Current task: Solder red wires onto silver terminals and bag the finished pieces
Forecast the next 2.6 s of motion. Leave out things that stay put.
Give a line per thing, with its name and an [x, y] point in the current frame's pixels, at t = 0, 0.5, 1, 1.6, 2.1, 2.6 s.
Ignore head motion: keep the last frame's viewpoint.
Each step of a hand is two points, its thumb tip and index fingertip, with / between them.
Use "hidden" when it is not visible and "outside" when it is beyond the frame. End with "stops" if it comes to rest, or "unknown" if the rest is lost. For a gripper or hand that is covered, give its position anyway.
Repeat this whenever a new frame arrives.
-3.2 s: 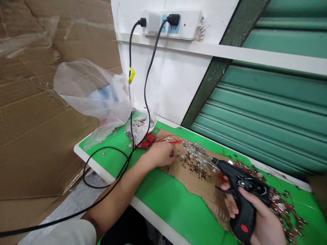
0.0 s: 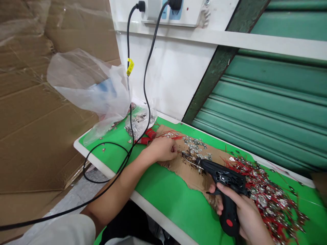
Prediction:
black soldering gun: [225, 184] [226, 183] [226, 183] [227, 182] [243, 186] [254, 188]
right hand: [216, 183]/[210, 190] [218, 179]/[208, 183] [218, 179]/[207, 184] [218, 179]/[207, 183] [238, 182]/[226, 170] [247, 185]/[230, 178]

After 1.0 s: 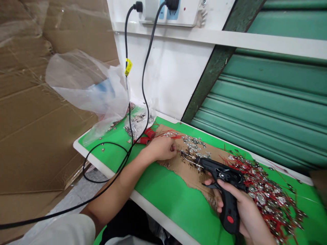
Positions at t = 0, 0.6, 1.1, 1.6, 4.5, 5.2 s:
black soldering gun: [225, 181] [226, 180] [241, 184] [252, 185] hidden [249, 181]
left hand: [174, 151]/[172, 154] [175, 152]/[172, 155] [174, 151]/[171, 153] [175, 152]/[175, 153] [173, 138]/[170, 140] [172, 144]/[172, 144]
right hand: [216, 177]/[206, 182] [217, 177]/[206, 181] [236, 180]/[225, 169] [245, 183]/[229, 176] unknown

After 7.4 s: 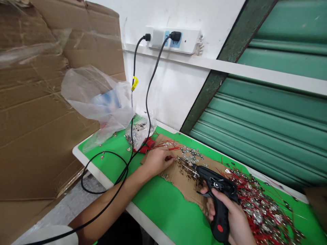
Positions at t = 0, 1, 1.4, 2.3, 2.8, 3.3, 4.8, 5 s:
black soldering gun: [218, 190] [215, 190] [216, 189] [216, 189] [217, 189] [217, 189] [233, 195] [237, 197]
right hand: [211, 187]/[202, 190] [209, 188]/[201, 194] [209, 188]/[201, 195] [209, 188]/[203, 194] [209, 185]/[200, 186] [210, 185]/[203, 189] [228, 195]/[218, 184] [232, 197]/[221, 186]

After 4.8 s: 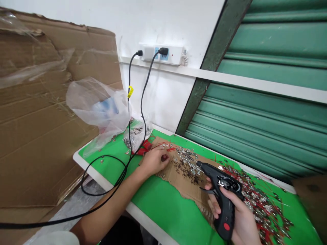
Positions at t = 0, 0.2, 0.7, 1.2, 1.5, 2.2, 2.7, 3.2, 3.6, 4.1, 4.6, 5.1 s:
black soldering gun: [223, 187] [226, 188] [278, 206] [276, 201] [261, 197] [250, 194] [238, 190] [233, 189] [224, 186] [216, 186] [210, 187] [210, 187]
red wire with silver terminal: [169, 157] [170, 158] [205, 183] hidden hidden hidden hidden hidden hidden hidden hidden hidden
red wire with silver terminal: hidden hidden hidden hidden hidden hidden hidden [172, 152] [170, 158] [169, 159] stops
left hand: [169, 158]/[169, 160] [170, 159]/[169, 160] [201, 183]/[201, 183] [191, 162]/[193, 161] [183, 159]/[185, 159] [170, 154]/[172, 152] [168, 145]/[165, 146] [170, 152]/[170, 154] [168, 159]/[170, 159] [167, 160]/[168, 160] [167, 163]/[166, 163] [168, 163]/[166, 162]
right hand: [218, 187]/[210, 179] [221, 188]/[212, 180] [287, 216]/[262, 194] [281, 212]/[262, 191] [263, 202]/[251, 186] [252, 198]/[237, 183] [238, 192]/[226, 177] [229, 190]/[219, 180] [219, 186]/[211, 180] [211, 185]/[202, 188] [203, 185]/[197, 190] [204, 186]/[198, 194]

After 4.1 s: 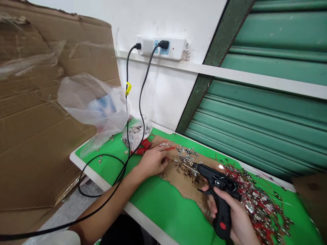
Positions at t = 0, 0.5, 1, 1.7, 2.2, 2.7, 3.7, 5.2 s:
black soldering gun: [218, 187] [212, 188] [212, 188] [212, 188] [211, 188] [212, 188] [214, 188] [224, 188]
right hand: [213, 187]/[204, 188] [205, 186]/[199, 191] [205, 186]/[200, 194] [206, 185]/[199, 191] [205, 185]/[200, 194] [205, 185]/[198, 193] [207, 184]/[198, 188] [218, 188]/[209, 187]

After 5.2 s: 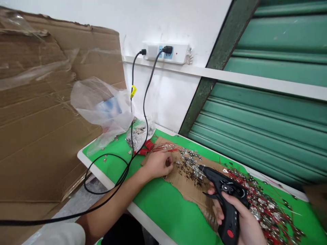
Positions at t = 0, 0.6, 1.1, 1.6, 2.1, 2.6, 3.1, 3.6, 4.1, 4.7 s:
black soldering gun: [226, 192] [246, 196] [266, 205] [293, 217] [270, 210] [255, 202] [245, 196] [242, 194] [234, 191] [232, 192]
red wire with silver terminal: [173, 162] [173, 163] [232, 196] hidden hidden hidden hidden hidden hidden hidden
left hand: [172, 164]/[170, 164] [171, 164]/[170, 164] [227, 197]/[224, 193] [196, 178]/[198, 175] [199, 173]/[196, 171] [180, 164]/[180, 163] [180, 167]/[183, 166] [180, 161]/[178, 159] [173, 150]/[172, 151] [169, 157]/[171, 158]
right hand: [220, 191]/[211, 190] [247, 202]/[234, 183] unknown

